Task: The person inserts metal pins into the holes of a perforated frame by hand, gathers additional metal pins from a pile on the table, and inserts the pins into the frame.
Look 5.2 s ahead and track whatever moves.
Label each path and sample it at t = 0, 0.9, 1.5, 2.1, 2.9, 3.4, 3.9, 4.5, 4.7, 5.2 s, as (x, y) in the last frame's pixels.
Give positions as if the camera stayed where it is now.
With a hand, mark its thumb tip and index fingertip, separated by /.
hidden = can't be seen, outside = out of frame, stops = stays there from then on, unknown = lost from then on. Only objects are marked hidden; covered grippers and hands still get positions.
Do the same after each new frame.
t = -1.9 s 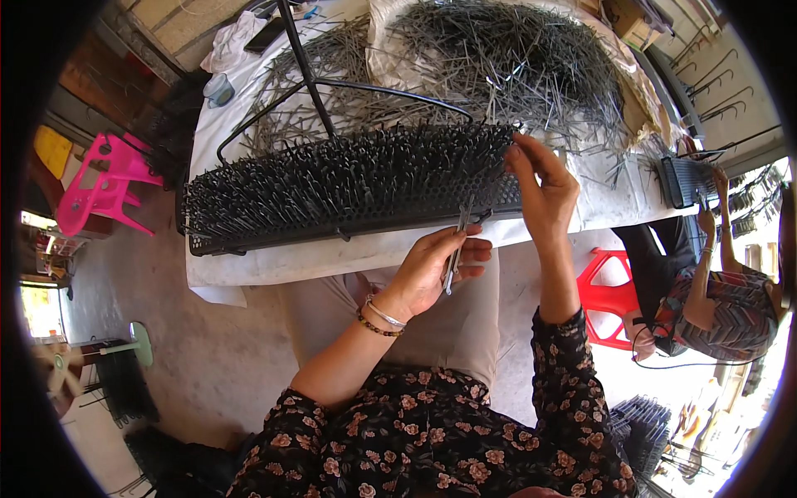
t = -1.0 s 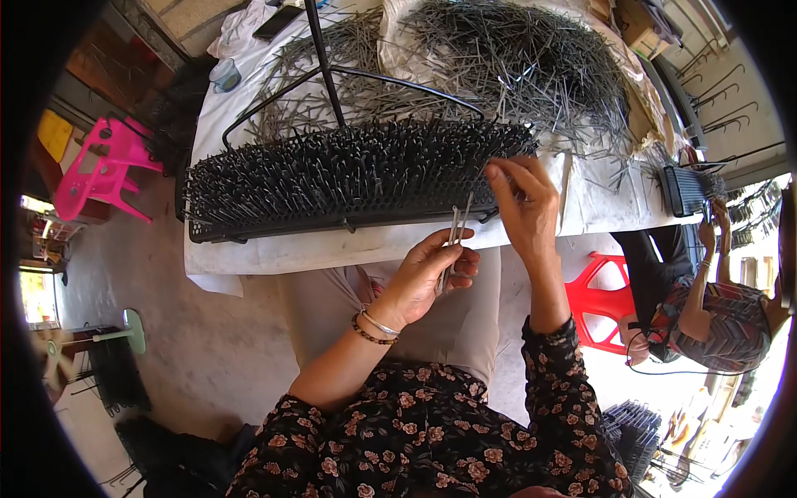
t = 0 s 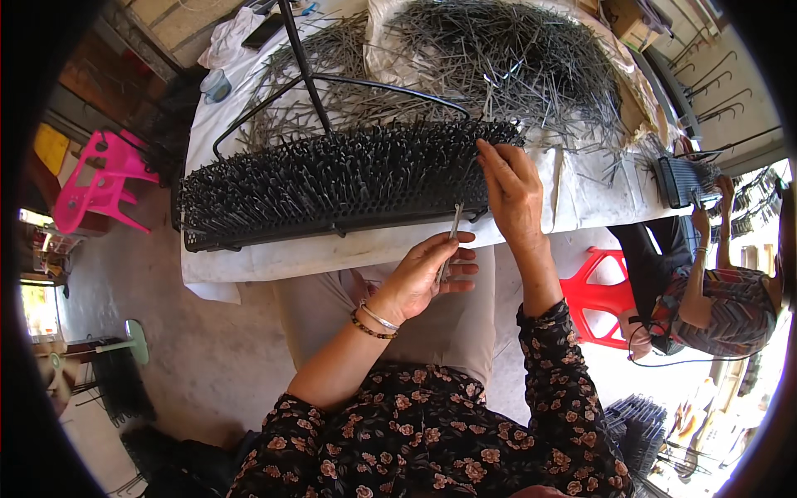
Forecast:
left hand: (455, 243)/(472, 240) (456, 243)/(472, 242) (455, 243)/(473, 240) (460, 233)/(477, 229) (449, 238)/(467, 236) (454, 238)/(471, 234) (464, 242)/(477, 235) (452, 253)/(460, 246) (443, 253)/(451, 245) (426, 253)/(435, 245)
right hand: (488, 159)/(485, 140) (490, 155)/(485, 141) (492, 168)/(497, 154) (532, 155)/(530, 146) (519, 160)/(519, 152) (485, 182)/(490, 168) (536, 158)/(538, 146) (518, 156)/(521, 145) (515, 156)/(517, 146) (503, 171)/(501, 161)

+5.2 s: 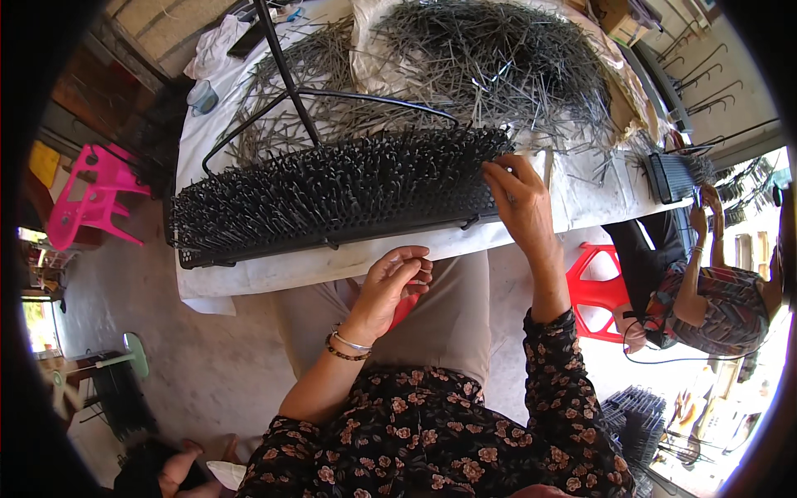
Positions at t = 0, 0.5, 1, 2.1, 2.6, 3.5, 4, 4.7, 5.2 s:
large bundle of metal pins: hidden hidden hidden hidden hidden hidden (303, 127) (280, 100) (283, 69)
left hand: (416, 263)/(425, 254) (323, 267)/(337, 252) (242, 90)/(249, 82) (306, 86)/(295, 81) (311, 91)/(297, 84) (319, 116)/(292, 106) (321, 112)/(297, 113) (287, 76)/(289, 82) (297, 56)/(291, 58)
right hand: (491, 178)/(489, 168) (536, 181)/(536, 178) (527, 177)/(530, 168) (525, 187)/(525, 179) stops

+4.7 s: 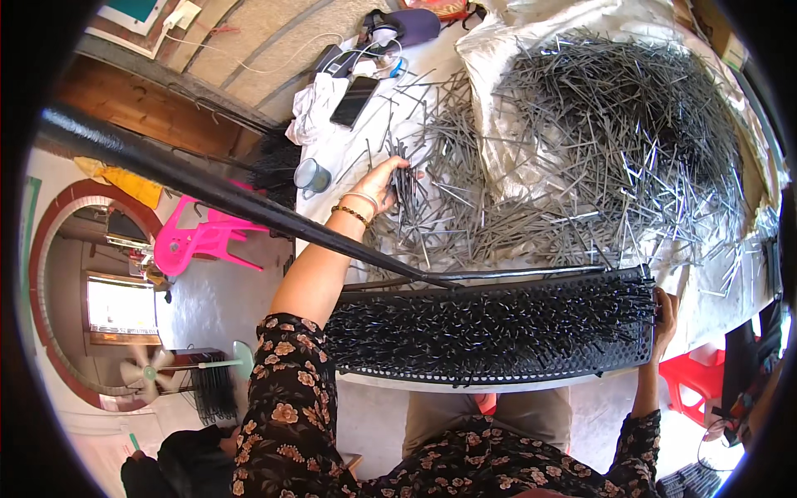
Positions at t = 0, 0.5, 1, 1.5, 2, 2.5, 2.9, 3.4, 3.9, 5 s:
large bundle of metal pins: (403, 187) (401, 152) (415, 161) (429, 157) (448, 163) (447, 159) (410, 169) (395, 149) (409, 166) (373, 120)
left hand: (407, 159)/(410, 163) (415, 137)/(408, 136) (404, 126)/(407, 133) (409, 105)/(430, 125) (455, 188)/(430, 157) (457, 171)/(439, 168) (421, 166)/(419, 172) (405, 140)/(403, 140) (427, 160)/(423, 159) (383, 109)/(386, 111)

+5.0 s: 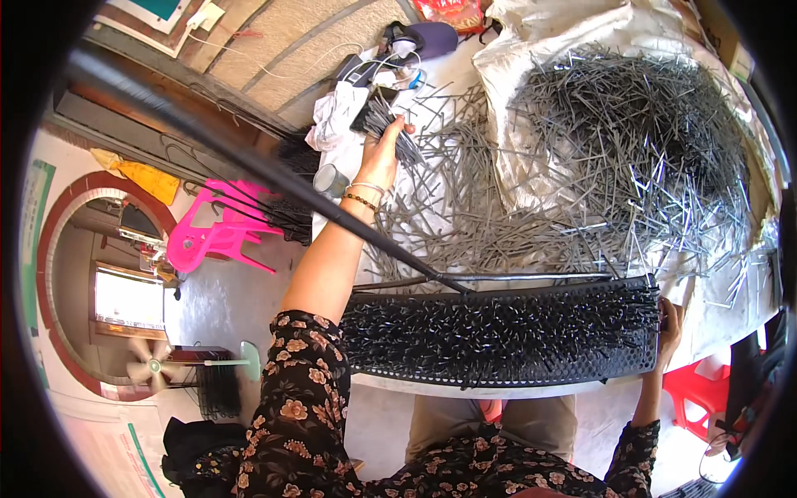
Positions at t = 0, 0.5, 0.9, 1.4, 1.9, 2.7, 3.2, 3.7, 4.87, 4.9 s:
large bundle of metal pins: (391, 129) (370, 125) (320, 162) (337, 201) (313, 198) (367, 365) (413, 403) (489, 441) (510, 439) (511, 440)
single metal pin: hidden hidden hidden hidden hidden hidden hidden (513, 444) (600, 402) (602, 399)
left hand: (400, 119)/(403, 121) (358, 100)/(370, 105) (301, 140)/(313, 144) (298, 179)/(318, 181) (292, 179)/(300, 179) (337, 339)/(357, 344) (384, 378)/(402, 385) (501, 433)/(518, 425) (524, 440)/(537, 431) (527, 439)/(539, 430)
right hand: (662, 306)/(663, 298) (662, 299)/(662, 291) (633, 355)/(642, 330) (329, 304)/(349, 241) (340, 256)/(337, 239) (439, 385)/(430, 367) (570, 435)/(566, 422) (504, 414)/(504, 404) (586, 408)/(607, 378) (596, 404)/(618, 374)

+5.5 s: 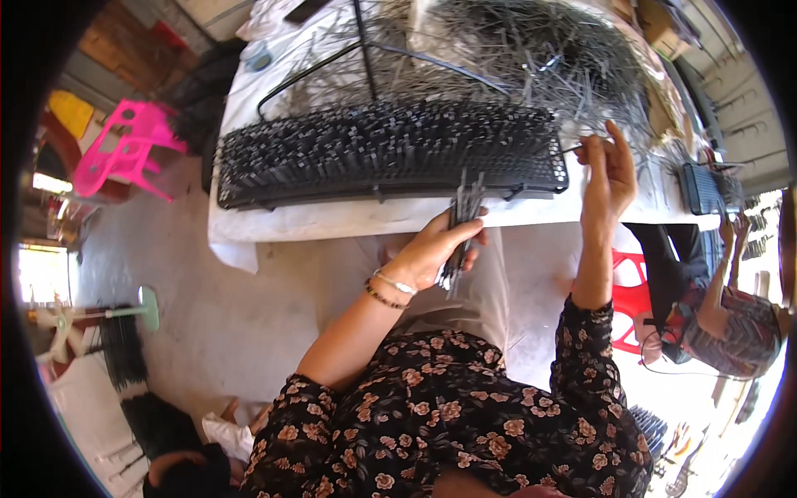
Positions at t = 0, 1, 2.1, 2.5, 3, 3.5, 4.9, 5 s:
large bundle of metal pins: (461, 233) (489, 231) (492, 234) (489, 234) (499, 224) (499, 225) (463, 228) (480, 228)
left hand: (482, 222)/(491, 216) (508, 230)/(512, 225) (508, 236)/(512, 229) (508, 236)/(512, 230) (518, 219)/(523, 217) (513, 224)/(518, 222) (479, 226)/(489, 224) (491, 236)/(497, 236)
right hand: (595, 141)/(605, 123) (574, 129)/(582, 113) (553, 137)/(553, 120) (564, 135)/(564, 127) (586, 125)/(584, 117) (581, 127)/(582, 118) (526, 239)/(518, 230) (532, 210)/(523, 202)

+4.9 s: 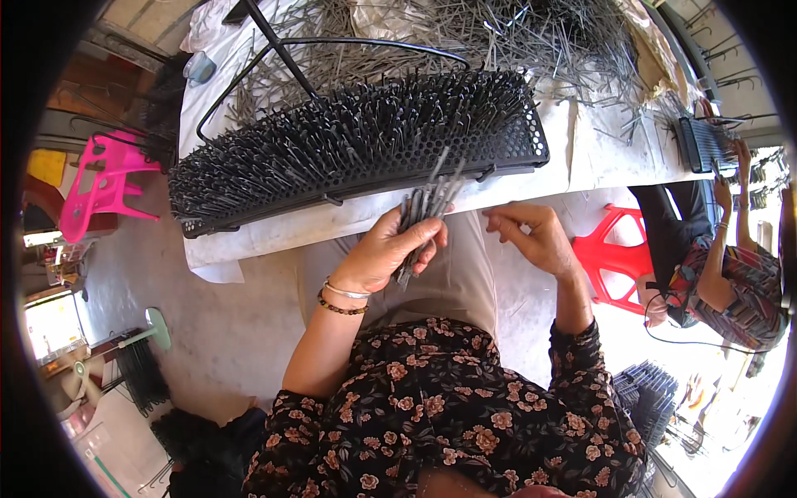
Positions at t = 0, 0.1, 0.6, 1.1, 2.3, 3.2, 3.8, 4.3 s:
large bundle of metal pins: (421, 224) (439, 222) (446, 239) (456, 226) (456, 220) (456, 218) (453, 223) (452, 227)
single metal pin: hidden hidden hidden hidden hidden (507, 170) (554, 100) (544, 105)
left hand: (436, 221)/(451, 213) (451, 231)/(461, 227) (464, 243)/(471, 241) (475, 220)/(479, 218) (476, 213)/(482, 210) (472, 205)/(480, 200) (473, 215)/(478, 210) (472, 224)/(478, 214)
right hand: (496, 224)/(487, 213) (497, 192)/(488, 181) (576, 128)/(558, 128) (489, 166)/(483, 172) (528, 91)/(535, 89) (536, 134)/(529, 132) (577, 87)/(582, 79) (563, 87)/(569, 79)

